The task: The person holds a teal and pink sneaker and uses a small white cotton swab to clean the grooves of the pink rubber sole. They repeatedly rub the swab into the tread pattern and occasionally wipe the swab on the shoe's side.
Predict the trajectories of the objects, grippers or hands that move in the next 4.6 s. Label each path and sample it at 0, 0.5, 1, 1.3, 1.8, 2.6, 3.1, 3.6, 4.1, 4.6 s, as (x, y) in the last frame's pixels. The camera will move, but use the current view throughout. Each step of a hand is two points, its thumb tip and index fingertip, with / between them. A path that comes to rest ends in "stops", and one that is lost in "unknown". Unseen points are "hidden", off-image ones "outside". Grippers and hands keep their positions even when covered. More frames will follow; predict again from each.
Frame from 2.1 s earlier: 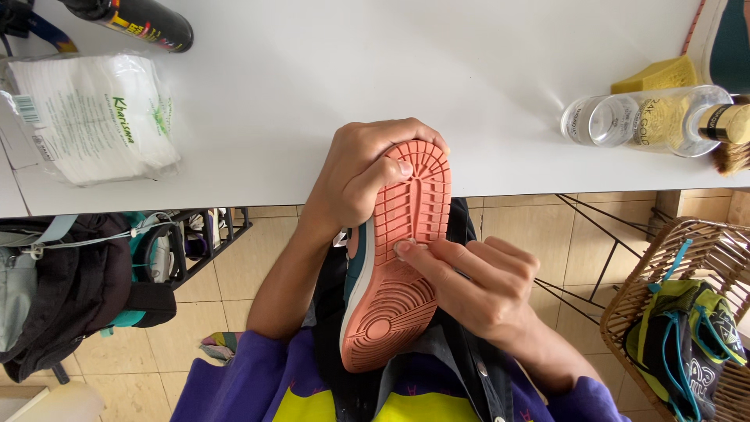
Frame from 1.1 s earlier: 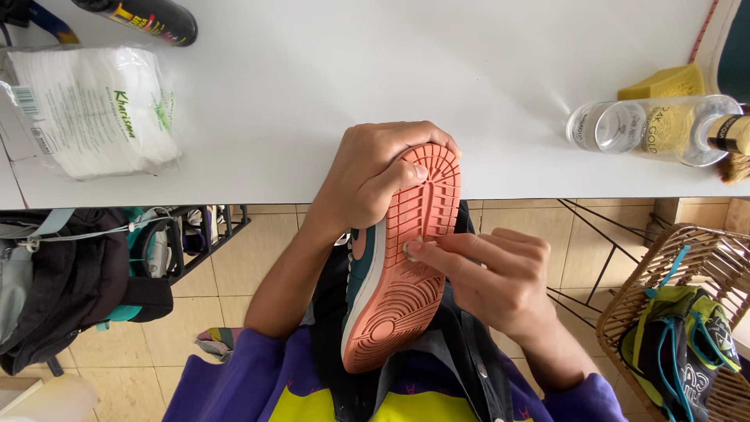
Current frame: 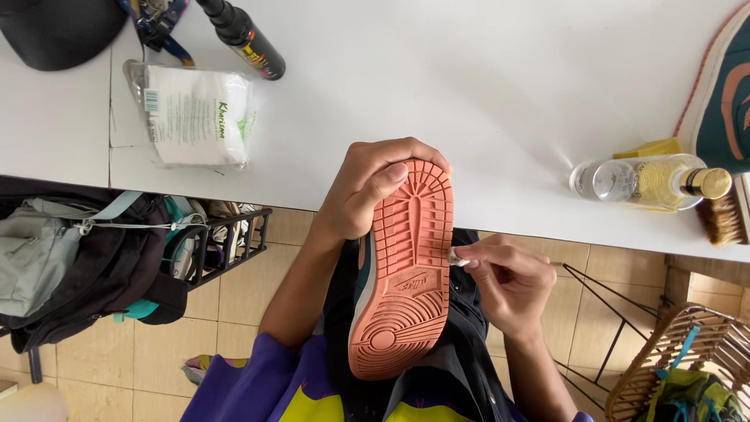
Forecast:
small white cotton wad: (457, 258) (409, 242) (409, 265) (407, 276) (473, 229) (462, 225) (454, 234) (454, 228) (447, 210) (446, 210)
left hand: (406, 173)/(450, 167) (417, 169)/(444, 171) (417, 167)/(451, 171) (421, 170)/(456, 174) (406, 166)/(451, 166) (408, 176)/(450, 173) (384, 218)/(446, 188) (412, 173)/(454, 170) (437, 215)/(444, 207) (437, 213)/(441, 204)
right hand: (463, 253)/(455, 255) (434, 238)/(417, 241) (440, 261)/(409, 271) (434, 265)/(418, 281) (479, 231)/(478, 224) (466, 222)/(463, 216) (459, 231)/(455, 226) (457, 226)/(455, 220) (459, 203)/(462, 194) (448, 216)/(454, 196)

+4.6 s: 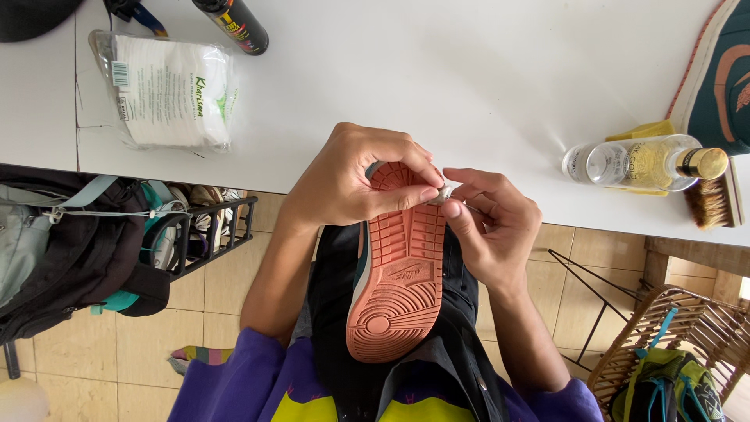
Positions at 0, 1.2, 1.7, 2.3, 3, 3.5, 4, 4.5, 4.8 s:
teal and pink sneaker: (397, 261) (403, 265) (404, 264) (404, 263) (404, 264) (407, 265) (409, 263) (414, 265) (418, 249)
small white cotton wad: (445, 191) (451, 192) (454, 192) (449, 189) (450, 186) (459, 185) (459, 181) (465, 176) (499, 168)
thin metal pick: hidden (496, 176) (482, 232) (494, 186) (484, 178) (491, 170) (515, 179) (500, 178) (525, 182)
left hand: (437, 194)/(441, 184) (449, 203)/(455, 186) (446, 195)/(444, 190) (447, 195)/(441, 184) (436, 193)/(436, 191) (448, 193)/(444, 194) (449, 193)/(451, 198) (465, 182)/(459, 188) (506, 171)/(495, 175)
right hand: (447, 199)/(453, 178) (454, 189)/(455, 188) (449, 196)/(452, 209) (446, 190)/(450, 189) (444, 191)/(449, 185) (459, 186)/(460, 186) (453, 190)/(474, 191) (451, 195)/(467, 170) (492, 173)/(498, 167)

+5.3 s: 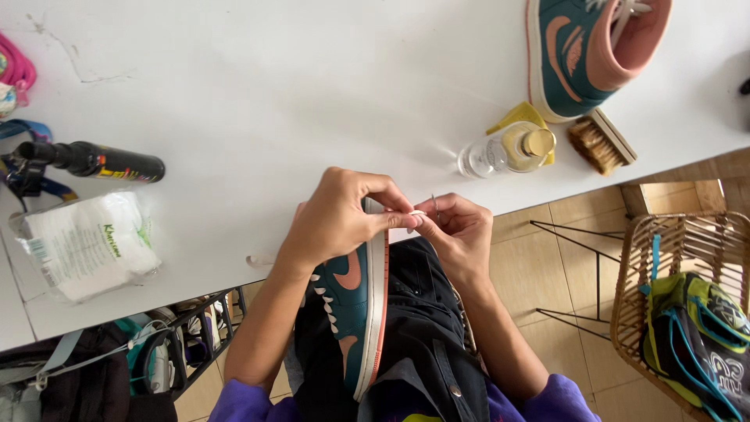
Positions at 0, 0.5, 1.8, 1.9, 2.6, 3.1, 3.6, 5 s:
small white cotton wad: (416, 217) (449, 201) (452, 191) (448, 188) (439, 183) (453, 221) (446, 216) (422, 202)
thin metal pick: (435, 203) hidden hidden hidden (433, 174) (433, 174) (433, 174) hidden
clear plastic bottle: (502, 152) (502, 152) (506, 148) (495, 156) (519, 178) (480, 171) (488, 153) (488, 153)
gold bottle cap: (539, 143) (539, 143) (539, 143) (539, 143) hidden hidden (455, 186) (517, 148)
left hand: (418, 222)/(412, 210) (446, 207)/(450, 190) (448, 197)/(447, 184) (444, 193)/(445, 180) (444, 197)/(437, 185) (453, 228)/(455, 219) (450, 223)/(450, 210) (416, 203)/(416, 188)
right hand: (405, 215)/(414, 205) (434, 195)/(426, 177) (474, 156)/(532, 117) (459, 167)/(511, 120) (486, 186)/(456, 174) (449, 176)/(501, 131) (448, 187)/(470, 183) (408, 198)/(416, 189)

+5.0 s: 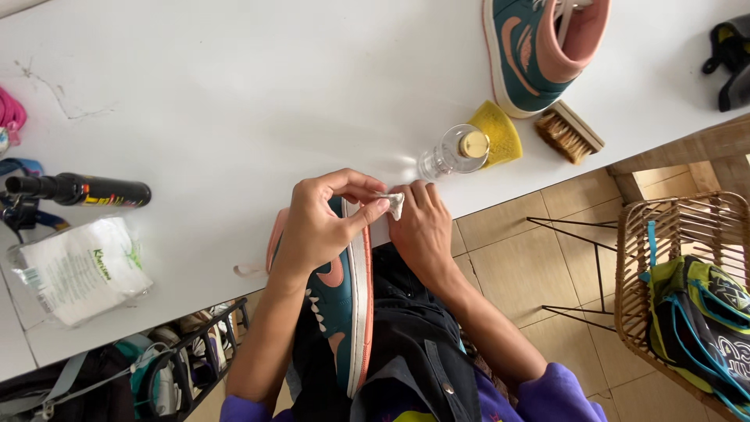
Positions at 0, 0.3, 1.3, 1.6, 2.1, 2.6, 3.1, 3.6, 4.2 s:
small white cotton wad: (395, 204) (391, 209) (381, 206) (383, 211) (393, 218) (401, 218) (405, 219) (393, 234) (369, 272)
thin metal pick: hidden (392, 190) (385, 214) (383, 211) hidden hidden hidden hidden hidden
left hand: (389, 205)/(388, 191) (378, 207)/(382, 196) (375, 217)/(376, 205) (373, 214)/(377, 206) (394, 222)/(389, 211) (403, 226)/(399, 216) (412, 230)/(404, 219) (390, 198)/(357, 189) (289, 232)/(312, 202)
right hand: (390, 204)/(397, 194) (412, 204)/(407, 198) (402, 213)/(395, 211) (401, 210)/(394, 213) (393, 228)/(400, 215) (406, 219)/(403, 227) (407, 219)/(406, 226) (396, 230)/(391, 234) (362, 267)/(358, 266)

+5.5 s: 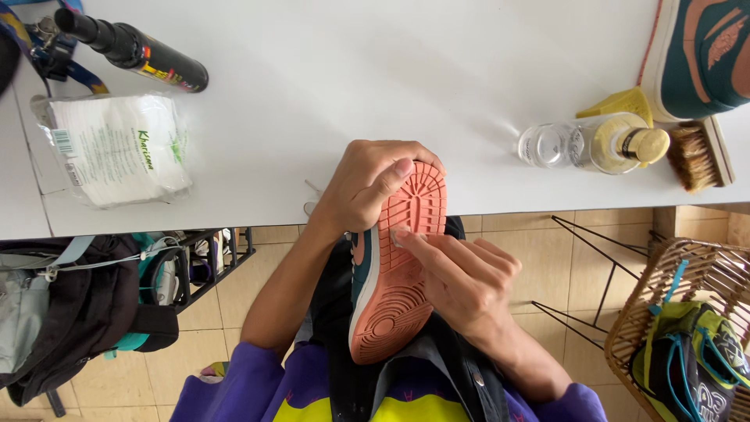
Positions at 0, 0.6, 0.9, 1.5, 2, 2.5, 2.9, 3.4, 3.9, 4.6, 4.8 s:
teal and pink sneaker: (395, 260) (397, 254) (396, 253) (395, 254) (394, 253) (396, 249) (391, 252) stops
small white cotton wad: (398, 236) (402, 234) (401, 235) (402, 233) (398, 226) (399, 220) (398, 225) (391, 216) stops
left hand: (404, 166)/(440, 173) (412, 157)/(442, 172) (409, 158)/(440, 170) (406, 156)/(436, 168) (406, 158)/(438, 161) (401, 155)/(437, 159) (395, 158)/(430, 160) (398, 155)/(433, 155) stops
right hand: (437, 245)/(401, 241) (441, 233)/(406, 235) (439, 234)/(404, 236) (437, 232)/(405, 234) (435, 228)/(402, 227) (434, 218)/(404, 220) (427, 220)/(401, 227) (417, 211)/(393, 215) (425, 218)/(398, 222) (426, 212)/(396, 215) (426, 217)/(392, 217)

